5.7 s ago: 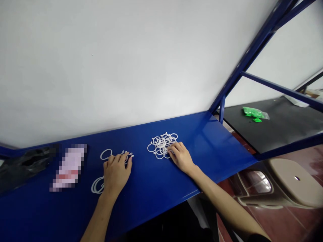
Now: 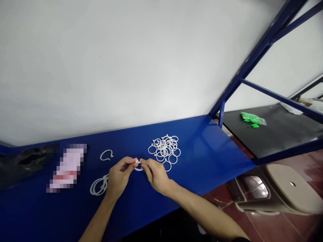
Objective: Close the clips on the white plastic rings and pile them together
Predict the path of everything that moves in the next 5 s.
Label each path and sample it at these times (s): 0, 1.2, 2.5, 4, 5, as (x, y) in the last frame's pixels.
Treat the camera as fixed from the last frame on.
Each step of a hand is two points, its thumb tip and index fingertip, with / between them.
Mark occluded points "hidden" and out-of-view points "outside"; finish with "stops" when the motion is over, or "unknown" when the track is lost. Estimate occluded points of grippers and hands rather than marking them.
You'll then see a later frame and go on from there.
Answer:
white plastic clip ring: (139, 165) (171, 153) hidden hidden hidden
white plastic clip ring: (106, 155) (113, 157) (146, 169) (182, 147) (182, 147)
white plastic clip ring: (97, 188) (97, 188) (97, 188) hidden (100, 175)
white plastic clip ring: (100, 186) (100, 186) (100, 186) hidden (102, 173)
left hand: (137, 162)/(135, 162) (119, 157)/(119, 153) (144, 165)/(147, 158) (112, 173)/(108, 166) (98, 175)/(93, 168)
right hand: (143, 166)/(139, 164) (168, 154)/(166, 152) (149, 167)/(145, 167) (183, 143)/(179, 143) (183, 151)/(180, 140)

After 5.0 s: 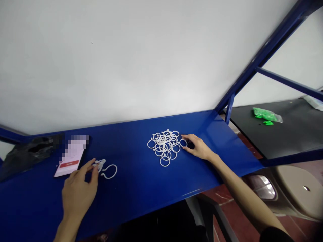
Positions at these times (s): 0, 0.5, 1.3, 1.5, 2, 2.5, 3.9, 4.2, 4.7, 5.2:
white plastic clip ring: (98, 166) (90, 164) (97, 167) (99, 168) (102, 169) (104, 167) (130, 147) (131, 154) (135, 155) (175, 138)
white plastic clip ring: (100, 165) (96, 164) (105, 164) (108, 165) (107, 168) (109, 165) hidden hidden hidden (117, 158)
left hand: (98, 166)/(95, 159) (84, 167)/(82, 158) (95, 167)/(93, 159) (97, 166)/(95, 160) (101, 170)/(103, 163) (102, 171)/(107, 163) (129, 147)/(132, 141) (131, 151)/(134, 147) (133, 153)/(136, 149) (119, 158)/(124, 151)
right hand: (184, 147)/(180, 136) (182, 147)/(180, 136) (179, 144)/(177, 135) (136, 171)/(133, 163) (115, 168)/(117, 164) (116, 167)/(114, 165) (135, 148)/(132, 146) (136, 154)/(132, 153) (139, 153)/(136, 151) (175, 136)/(175, 137)

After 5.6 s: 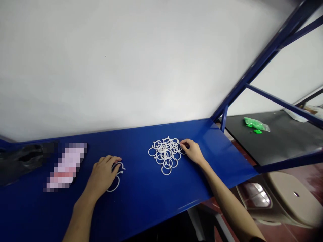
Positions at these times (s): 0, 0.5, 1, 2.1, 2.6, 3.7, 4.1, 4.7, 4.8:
white plastic clip ring: (118, 167) (123, 162) (128, 161) (141, 167) (141, 167) (183, 149) stops
white plastic clip ring: (113, 184) (113, 184) (113, 184) (113, 184) (113, 184) (111, 180) (112, 180) (137, 161) (138, 163)
left hand: (119, 163)/(121, 161) (120, 159)/(120, 158) (125, 159)/(128, 154) (139, 164)/(139, 170) (139, 165)/(139, 168) (110, 189)/(112, 184) (107, 182)/(102, 176) (135, 158)/(132, 155) (136, 158)/(132, 156)
right hand: (181, 144)/(180, 144) (184, 141)/(183, 142) (185, 141)/(182, 141) (144, 168)/(139, 169) (145, 168)/(139, 167) (180, 147)/(178, 146) (189, 148)/(188, 146) (161, 164)/(157, 161) (151, 166)/(147, 161)

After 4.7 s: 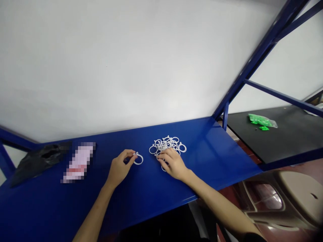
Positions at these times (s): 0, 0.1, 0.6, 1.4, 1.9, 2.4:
white plastic clip ring: (138, 159) (139, 160) (140, 161) (139, 163) (140, 164) (165, 149)
left hand: (136, 156)/(134, 153) (137, 156)/(134, 154) (138, 159)/(135, 156) (139, 162)/(137, 162) (141, 162)/(140, 163) (141, 161)/(141, 155)
right hand: (160, 160)/(156, 158) (150, 162)/(146, 158) (144, 161)/(141, 157) (143, 164)/(138, 162) (144, 164)/(138, 162) (164, 148)/(161, 145)

